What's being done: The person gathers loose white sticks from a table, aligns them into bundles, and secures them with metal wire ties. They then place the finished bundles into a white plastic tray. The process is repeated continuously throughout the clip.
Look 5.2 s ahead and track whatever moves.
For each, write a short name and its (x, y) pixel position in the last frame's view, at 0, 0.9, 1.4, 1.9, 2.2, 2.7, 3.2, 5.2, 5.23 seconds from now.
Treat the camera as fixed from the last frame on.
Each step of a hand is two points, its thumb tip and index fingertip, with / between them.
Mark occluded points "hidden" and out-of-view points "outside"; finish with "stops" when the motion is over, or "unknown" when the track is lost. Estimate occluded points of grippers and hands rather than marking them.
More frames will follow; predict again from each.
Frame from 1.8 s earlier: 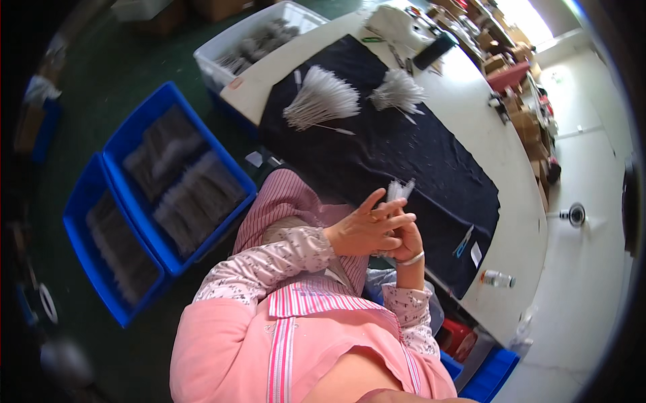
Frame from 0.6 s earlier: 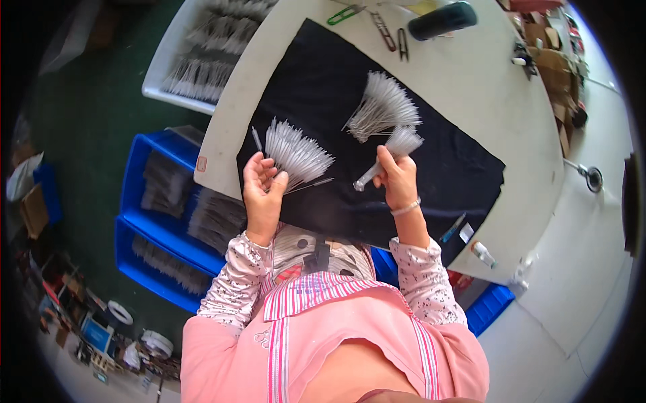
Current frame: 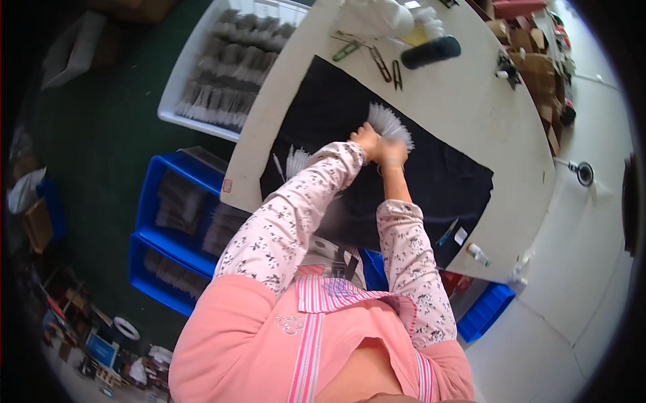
bundle of white brush sticks: (386, 129) (377, 129) (382, 120) (368, 132) (351, 133) (349, 132) (358, 134) (291, 26) (292, 26)
left hand: (380, 157)/(364, 129) (380, 151)/(352, 120) (390, 135)/(371, 128) (377, 157)/(373, 150) (367, 146)/(364, 137) (362, 136)/(362, 128) (374, 130)/(384, 133) (289, 33)/(279, 27) (289, 34)/(279, 27)
right hand: (376, 134)/(386, 145) (381, 143)/(364, 143) (379, 129)/(370, 138) (365, 137)/(379, 136) (356, 126)/(363, 132) (364, 125)/(367, 130) (361, 131)/(376, 113) (310, 91)/(300, 74) (310, 91)/(300, 74)

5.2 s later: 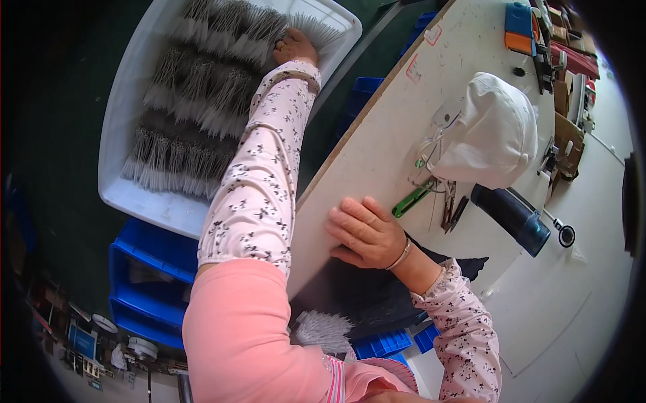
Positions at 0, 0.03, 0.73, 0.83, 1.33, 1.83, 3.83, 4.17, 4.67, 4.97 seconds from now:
bundle of white brush sticks: (309, 33) (310, 34) hidden hidden hidden hidden (296, 45) stops
large bundle of white brush sticks: (323, 331) (323, 331) (323, 331) (323, 331) (323, 331) (312, 303) (292, 337) (295, 340) (301, 326) (304, 323)
left hand: (302, 43)/(287, 27) (302, 44)/(287, 28) (312, 62)/(280, 38) (286, 66)/(262, 45) (307, 343)/(266, 319) (321, 322)/(275, 304) (328, 324)/(334, 323) (325, 322)/(331, 320) (322, 315)/(328, 312) (308, 304)/(313, 301)
right hand: (338, 245)/(329, 222) (338, 245)/(329, 222) (336, 235)/(329, 212) (336, 231)/(329, 213) (396, 291)/(396, 282) (315, 308)/(308, 303) (311, 333)/(315, 319) (316, 339)/(316, 327) (321, 320)/(331, 306) (314, 331)/(324, 289)

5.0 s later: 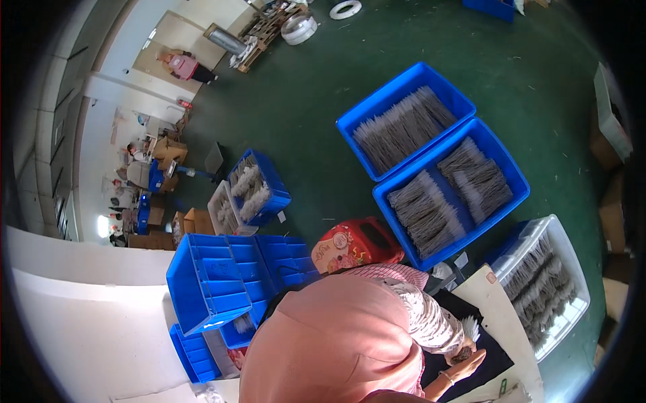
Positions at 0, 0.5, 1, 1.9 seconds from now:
large bundle of white brush sticks: (467, 335) (455, 336) (462, 335) (549, 315)
left hand: (484, 344)/(481, 345) (457, 347)/(453, 349) (454, 333)/(446, 350) (540, 320)/(552, 303)
right hand: (483, 350)/(483, 351) (467, 356)/(463, 349) (463, 352)/(462, 352) (504, 350)/(520, 349)

